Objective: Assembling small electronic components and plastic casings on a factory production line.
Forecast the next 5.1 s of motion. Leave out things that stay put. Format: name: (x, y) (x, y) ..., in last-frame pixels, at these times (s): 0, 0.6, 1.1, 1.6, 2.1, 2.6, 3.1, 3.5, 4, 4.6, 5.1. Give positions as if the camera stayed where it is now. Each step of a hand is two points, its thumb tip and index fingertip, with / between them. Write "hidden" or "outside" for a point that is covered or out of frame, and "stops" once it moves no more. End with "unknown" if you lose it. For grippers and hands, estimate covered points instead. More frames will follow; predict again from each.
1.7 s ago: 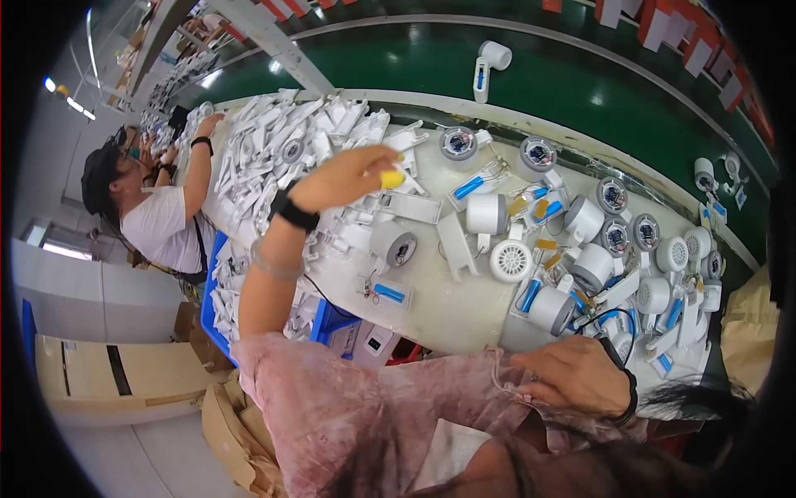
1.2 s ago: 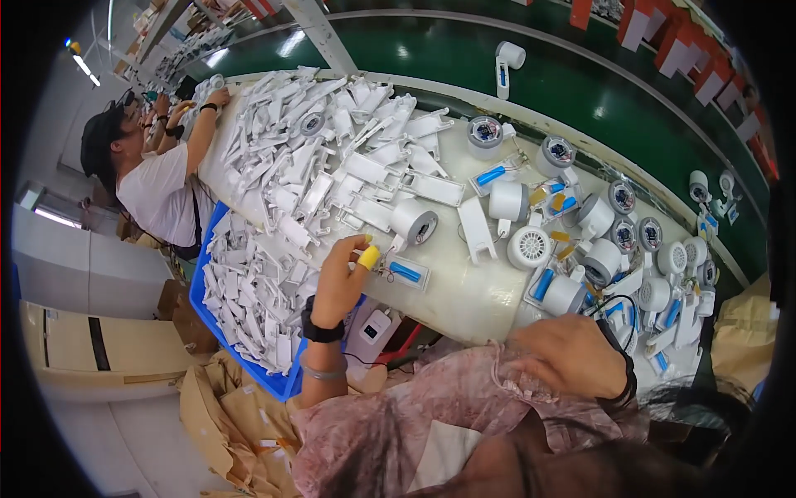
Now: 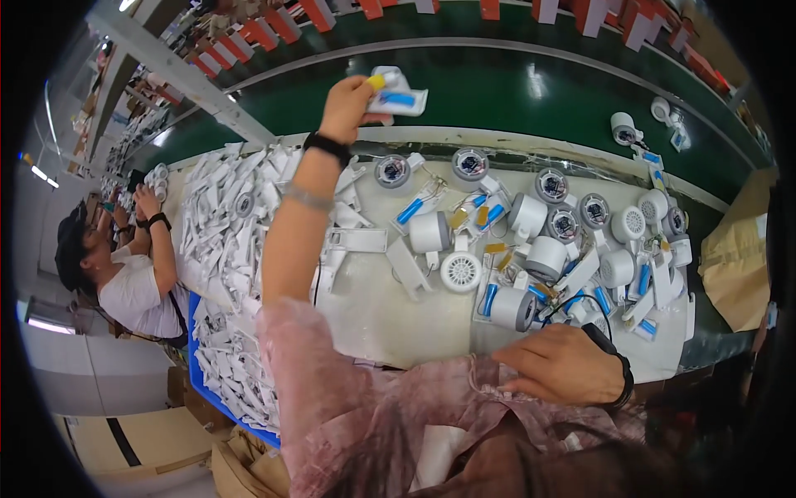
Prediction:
white mini fan with open handle and blue battery: (393, 92) (371, 68) stops
white mini fan with loose white handle: (428, 234) (428, 234) (432, 234) (387, 89) (463, 69) (466, 54) stops
white mini fan with open handle and blue battery: (393, 173) (393, 173) (393, 173) (393, 173) (393, 173) (393, 173) (393, 173) (395, 157) (407, 139) (543, 379) (504, 348)
left hand: (374, 87)/(383, 89) (422, 211)/(427, 180) (430, 254)/(437, 211) (390, 90)/(377, 76) (456, 64)/(454, 65) (419, 160)/(429, 145) (377, 196)/(370, 163) (403, 175)/(388, 143) (431, 175)/(397, 103) (517, 384)/(520, 308) (508, 366)/(525, 314)
right hand: (513, 393)/(505, 359) (519, 377)/(513, 344) (496, 384)/(488, 355) (498, 381)/(495, 350) (510, 366)/(502, 338) (504, 377)/(499, 350) (498, 368)/(496, 344) (498, 367)/(496, 342) (533, 323)/(532, 275) (576, 331)/(556, 322) (513, 382)/(520, 343)

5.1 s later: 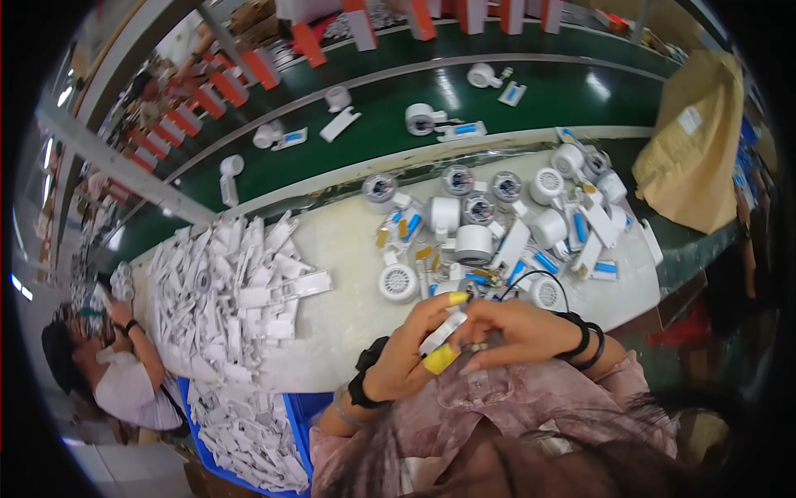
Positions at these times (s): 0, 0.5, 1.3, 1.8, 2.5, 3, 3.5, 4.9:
white mini fan with open handle and blue battery: (445, 332) (443, 332) (449, 267) (459, 267) (467, 272) (465, 272) (471, 274) (288, 156)
left hand: (456, 348)/(455, 296) (434, 337)/(438, 317) (452, 282)/(453, 249) (456, 298)/(462, 249) (464, 301)/(469, 257) (463, 295)/(470, 256) (483, 290)/(477, 260) (258, 145)/(268, 141)
right hand: (469, 361)/(462, 324) (474, 371)/(462, 348) (487, 278)/(484, 268) (489, 281)/(484, 273) (489, 285)/(485, 276) (490, 283)/(487, 273) (497, 284)/(494, 275) (464, 177)/(461, 177)

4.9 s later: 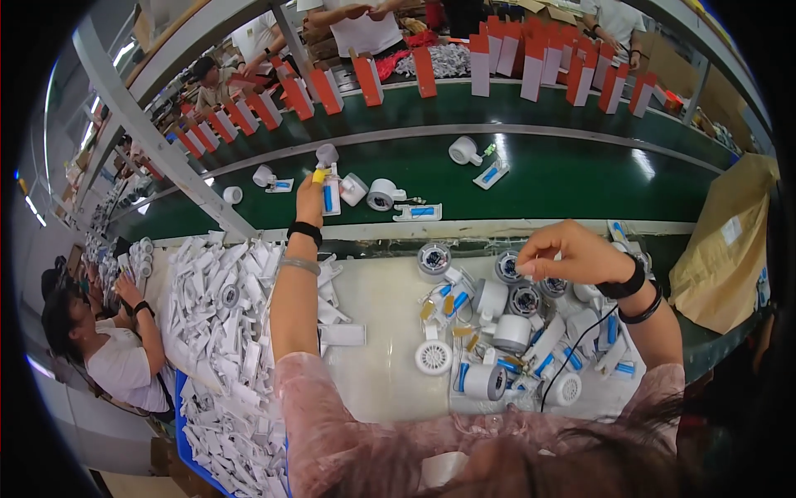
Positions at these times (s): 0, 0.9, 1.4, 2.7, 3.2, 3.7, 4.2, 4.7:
white mini fan with open handle and blue battery: (346, 192) (444, 210) (450, 207) (496, 174) (452, 147) stops
white mini fan with open handle and blue battery: (386, 195) (386, 195) (386, 195) (386, 195) (330, 195) (392, 159) (482, 254) (446, 256)
left hand: (317, 172)/(328, 170) (397, 195)/(412, 200) (404, 193)/(422, 200) (373, 193)/(376, 185) (340, 198)/(310, 188) (411, 200)/(380, 151) (447, 264)/(435, 203) (435, 260)/(450, 240)
right hand: (528, 274)/(524, 271) (438, 246)/(444, 203) (445, 244)/(451, 202) (491, 185)/(500, 176) (483, 202)/(480, 184) (464, 199)/(446, 233) (468, 211)/(454, 230) (476, 282)/(469, 277)

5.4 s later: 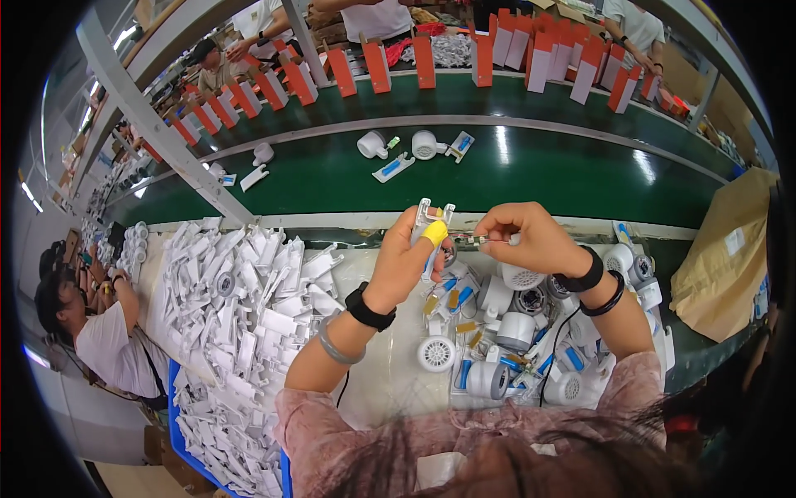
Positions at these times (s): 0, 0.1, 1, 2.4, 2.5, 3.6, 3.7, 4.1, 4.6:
white mini fan with open handle and blue battery: (463, 244) (463, 243) (469, 253) (459, 256) (455, 253) (442, 172) (442, 173) (374, 154) (374, 154)
white mini fan with open handle and blue battery: (374, 147) (374, 147) (374, 147) (374, 147) (374, 147) (374, 147) (374, 147) (374, 147) (305, 156)
left hand: (435, 231)/(442, 216) (433, 231)/(440, 216) (459, 266)/(470, 229) (466, 256)/(471, 229) (466, 256)/(472, 229) (424, 151)/(446, 160) (424, 157)/(443, 163) (346, 162)/(336, 157) (331, 179)/(322, 173)
right hand: (490, 245)/(484, 236) (489, 251)/(481, 240) (489, 258)/(485, 251) (484, 255)/(483, 247) (484, 256)/(483, 248) (497, 245)/(493, 237) (495, 248)/(491, 239) (503, 274)/(498, 265) (494, 295)/(489, 288)

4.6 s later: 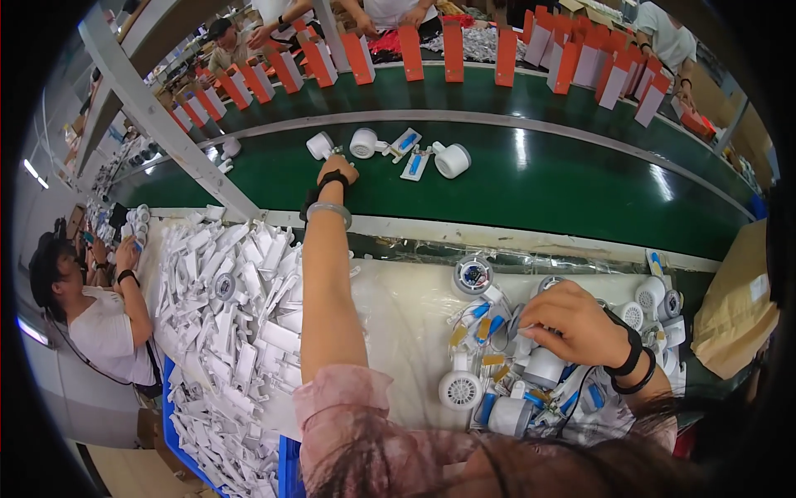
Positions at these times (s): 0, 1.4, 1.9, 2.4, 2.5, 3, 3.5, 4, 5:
white mini fan with open handle and blue battery: (325, 149) (502, 271) (529, 291) (547, 294) (548, 294) (550, 298) (557, 303) (559, 302) (522, 237)
left hand: (350, 172)/(341, 164) (472, 280)/(480, 239) (497, 279)/(516, 255) (511, 305)/(528, 264) (509, 305)/(529, 264) (514, 313)/(521, 269) (514, 315)/(523, 273) (521, 306)/(520, 266) (472, 190)/(482, 189)
right hand: (533, 333)/(529, 324) (523, 307)/(518, 296) (540, 286)/(543, 274) (542, 298)/(545, 293) (543, 298)/(546, 294) (542, 299)/(545, 296) (543, 300)/(546, 295) (538, 299)/(544, 293) (541, 274)/(547, 250)

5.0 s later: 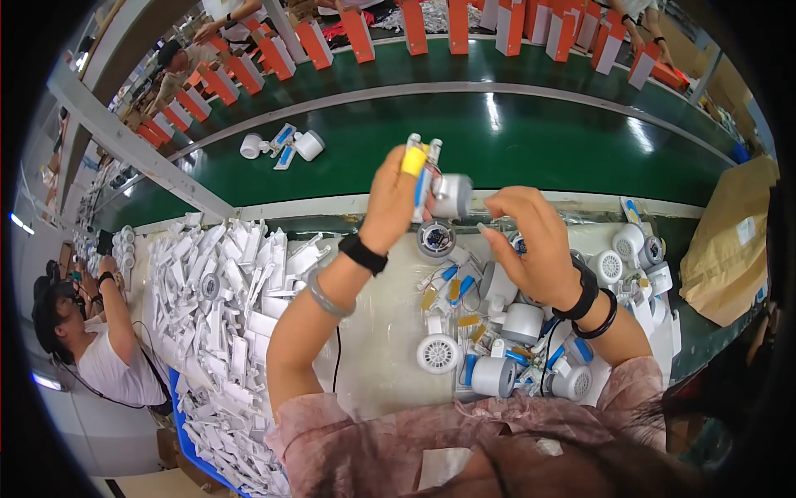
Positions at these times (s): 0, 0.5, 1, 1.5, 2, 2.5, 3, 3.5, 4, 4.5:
white mini fan with open handle and blue battery: (439, 192) (382, 158) stops
white mini fan with open handle and blue battery: (437, 240) (437, 240) (437, 242) (448, 270) (454, 283) (459, 269) (460, 276) (455, 270) (453, 273) (451, 276)
left hand: (419, 157)/(429, 155) (410, 219)/(410, 185) (408, 253)/(422, 227) (423, 260)/(438, 240) (392, 303)/(394, 253) (434, 296)/(422, 242) (446, 262)/(458, 238) (447, 255)/(457, 227) (445, 280)/(458, 236) (446, 284)/(459, 240)
right hand: (495, 230)/(495, 204) (467, 270)/(462, 265) (462, 272)/(460, 268) (470, 260)/(473, 256) (466, 263)/(460, 257) (469, 254)/(478, 239) (486, 244)/(487, 227) (484, 268)/(483, 252) (481, 269)/(481, 265) (480, 268)/(477, 264)

